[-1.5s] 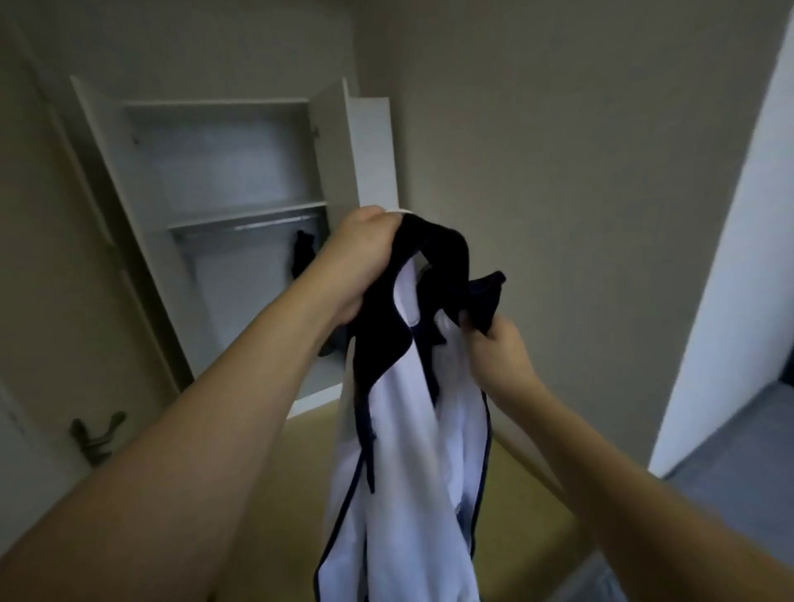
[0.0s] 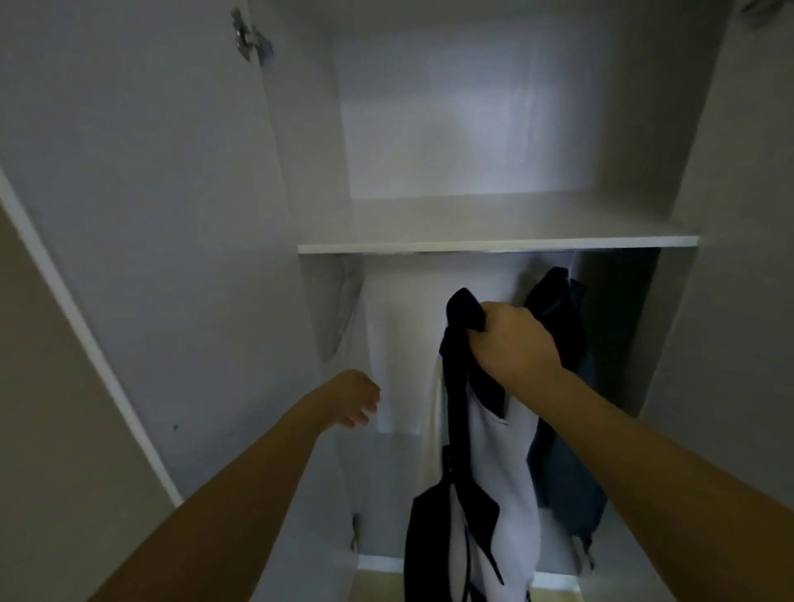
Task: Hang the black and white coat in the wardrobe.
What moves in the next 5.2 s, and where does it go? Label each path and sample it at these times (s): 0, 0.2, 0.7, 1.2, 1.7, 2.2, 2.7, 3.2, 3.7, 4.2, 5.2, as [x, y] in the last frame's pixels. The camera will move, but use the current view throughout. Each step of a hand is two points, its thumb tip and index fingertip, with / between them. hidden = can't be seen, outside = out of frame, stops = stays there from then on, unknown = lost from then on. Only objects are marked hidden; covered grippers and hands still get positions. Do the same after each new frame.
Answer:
black and white zip jacket: [478, 459] [453, 393] [435, 341] [436, 342] [445, 344] [445, 356] [450, 363] [450, 364] [446, 361] [473, 373] [509, 393]
white clothes hanger: hidden hidden hidden hidden hidden [373, 308] [372, 302] [384, 295] [425, 309] [418, 318] [456, 333]
left hand: [375, 395]/[376, 402] [354, 330]/[348, 335] [350, 308]/[343, 303] [341, 316]/[339, 315] [343, 319]/[341, 319] [380, 298]/[376, 296] [375, 314]/[371, 315] [369, 305]/[369, 311] [406, 318]/[410, 323] [400, 331]/[408, 340] [424, 341]/[438, 361]
right hand: [475, 320]/[481, 341] [454, 300]/[461, 313] [443, 290]/[449, 296] [439, 291]/[447, 297] [441, 295]/[447, 301] [454, 301]/[459, 308] [450, 305]/[458, 308] [449, 307]/[455, 311] [463, 311]/[467, 315] [488, 313]/[488, 314] [498, 280]/[499, 284]

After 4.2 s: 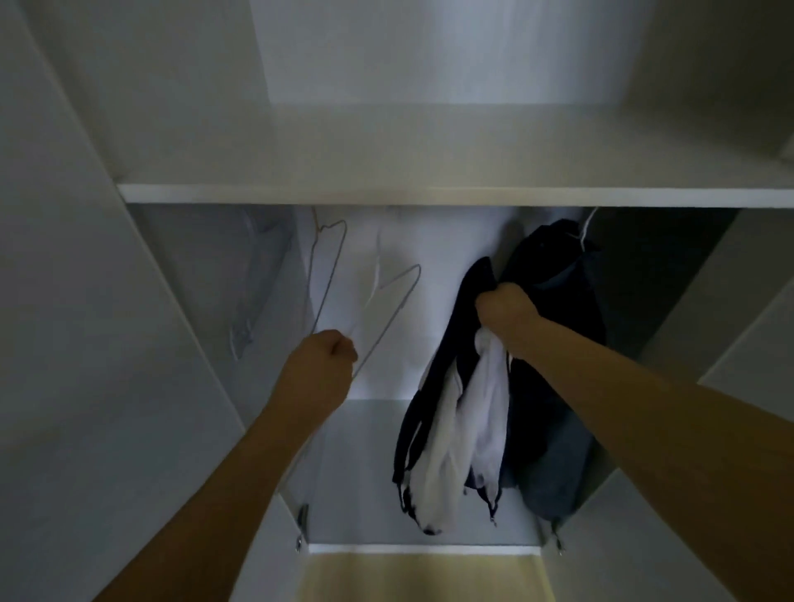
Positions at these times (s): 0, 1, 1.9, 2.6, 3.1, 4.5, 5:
black and white zip jacket: [457, 403] [555, 550] [657, 542] outside [559, 489] outside [672, 520]
white clothes hanger: [370, 320] [455, 464] [609, 291] hidden outside [786, 284] outside
left hand: [339, 344]/[352, 361] [372, 490]/[406, 545] [128, 332]/[177, 338] unknown
right hand: [483, 304]/[484, 309] [551, 301]/[552, 311] [746, 225]/[792, 211] unknown

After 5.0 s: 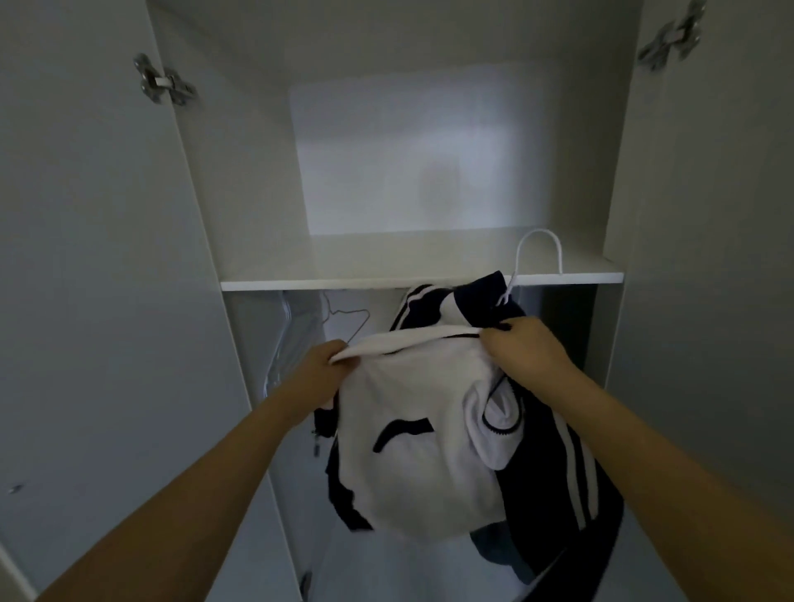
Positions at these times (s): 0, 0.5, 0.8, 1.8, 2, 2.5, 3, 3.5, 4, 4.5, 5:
black and white zip jacket: [465, 428] [445, 468] [476, 458] [497, 480] [497, 477] [508, 499] [477, 468] [481, 477] [504, 499] [510, 520] [517, 523]
white clothes hanger: [506, 298] [465, 325] [481, 322] [504, 344] [516, 359] [515, 366] [524, 347] [512, 335] [524, 346] [528, 347] [502, 352]
left hand: [355, 354]/[353, 368] [408, 361]/[421, 349] [397, 368]/[385, 358] [415, 360]/[418, 361] [407, 339]/[409, 361] [439, 377]/[437, 390] [458, 350]/[463, 358] [454, 363]/[447, 384] [477, 397]/[471, 414] [433, 385]/[429, 391] [417, 371]/[433, 365]
right hand: [483, 336]/[497, 348] [450, 377]/[461, 395] [468, 359]/[466, 371] [486, 386]/[480, 400] [497, 398]/[492, 418] [491, 415]/[491, 432] [489, 394]/[483, 350] [483, 365]/[470, 380] [499, 374]/[485, 392] [508, 375]/[489, 384] [492, 380]/[475, 392]

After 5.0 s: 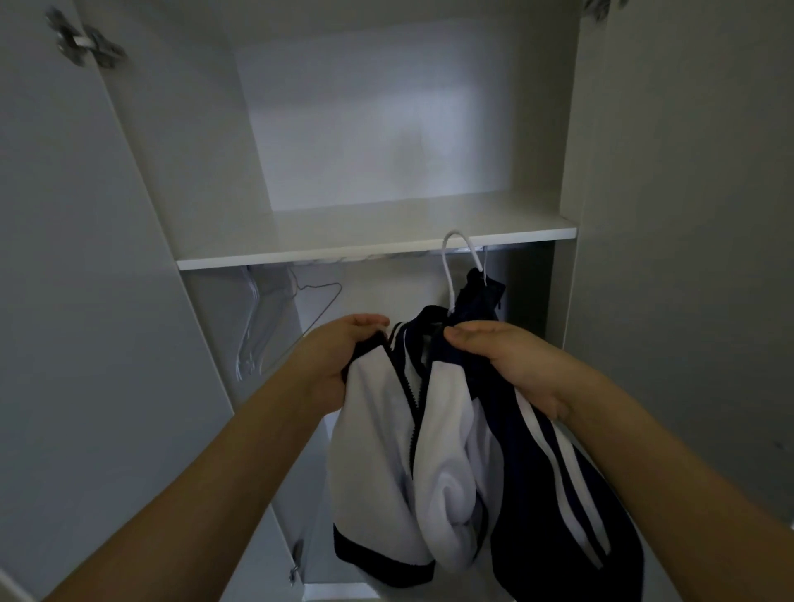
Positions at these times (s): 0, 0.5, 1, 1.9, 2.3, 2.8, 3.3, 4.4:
black and white zip jacket: [471, 459] [489, 473] [501, 482] [521, 517] [526, 521] [530, 515] [526, 504] [523, 500]
white clothes hanger: [453, 304] [459, 324] [462, 330] [449, 351] [447, 353] [454, 349] [458, 340] [454, 340]
left hand: [376, 331]/[390, 324] [394, 347]/[406, 333] [417, 345]/[422, 349] [438, 377]/[444, 391] [439, 375]/[449, 387] [445, 383]/[460, 391] [431, 393]/[443, 374] [412, 356]/[421, 370]
right hand: [444, 332]/[429, 345] [449, 350]/[437, 368] [454, 362]/[441, 377] [447, 400]/[434, 412] [454, 402]/[435, 411] [458, 395]/[437, 406] [456, 380]/[441, 394] [455, 379]/[438, 391]

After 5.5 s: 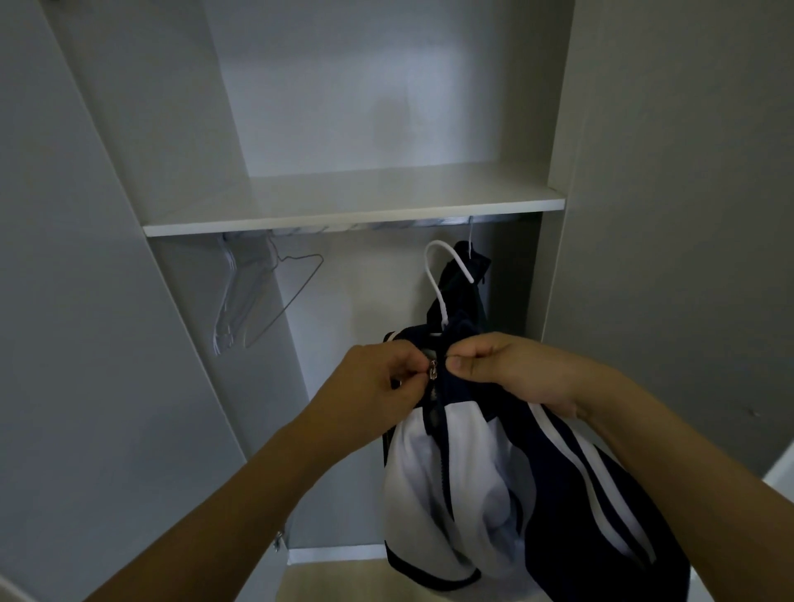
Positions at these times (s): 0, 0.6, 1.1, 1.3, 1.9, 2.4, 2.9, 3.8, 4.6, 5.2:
black and white zip jacket: [521, 478] [522, 479] [492, 448] [470, 432] [471, 403] [460, 421] [469, 423] [485, 441] [502, 383] [482, 390]
white clothes hanger: [444, 318] [450, 314] [457, 294] [472, 276] [449, 244] [464, 287] [461, 297] [479, 276] [551, 208] [462, 234]
left hand: [419, 375]/[429, 373] [420, 352]/[430, 357] [407, 340]/[416, 348] [399, 390]/[419, 381] [445, 359]/[440, 342] [369, 282]/[380, 289] [383, 286]/[389, 296] [426, 347]/[413, 367] [405, 382]/[376, 403] [427, 353]/[406, 371]
right hand: [443, 363]/[431, 381] [446, 360]/[440, 383] [446, 333]/[438, 359] [450, 302]/[436, 313] [424, 261]/[422, 290] [425, 348]/[431, 353] [433, 355]/[455, 372] [463, 322]/[470, 341] [512, 251]/[515, 271] [466, 260]/[464, 274]

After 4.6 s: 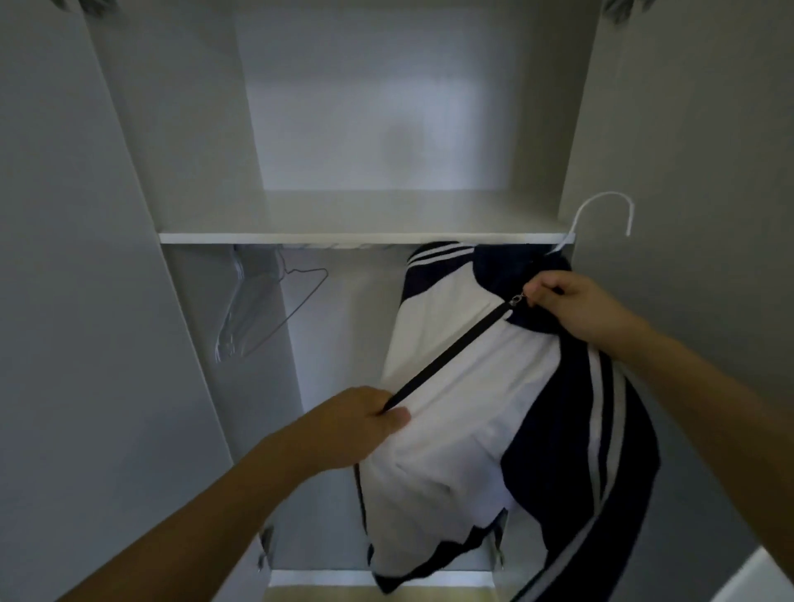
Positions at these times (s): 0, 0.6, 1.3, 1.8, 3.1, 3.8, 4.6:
black and white zip jacket: [509, 416] [488, 422] [436, 442] [369, 421] [320, 385] [434, 335] [460, 350]
white clothes hanger: [564, 245] [475, 264] [437, 307] [382, 287] [350, 291] [420, 249] [445, 271]
left hand: [410, 408]/[380, 427] [434, 379]/[412, 396] [358, 329]/[365, 338] [380, 298]/[369, 308] [317, 352]/[306, 357] [416, 296]/[420, 298] [442, 316]/[449, 319]
right hand: [523, 284]/[526, 304] [477, 290]/[476, 304] [471, 324]/[477, 339] [422, 304]/[422, 316] [375, 321]/[370, 308] [439, 266]/[429, 266] [468, 274]/[465, 270]

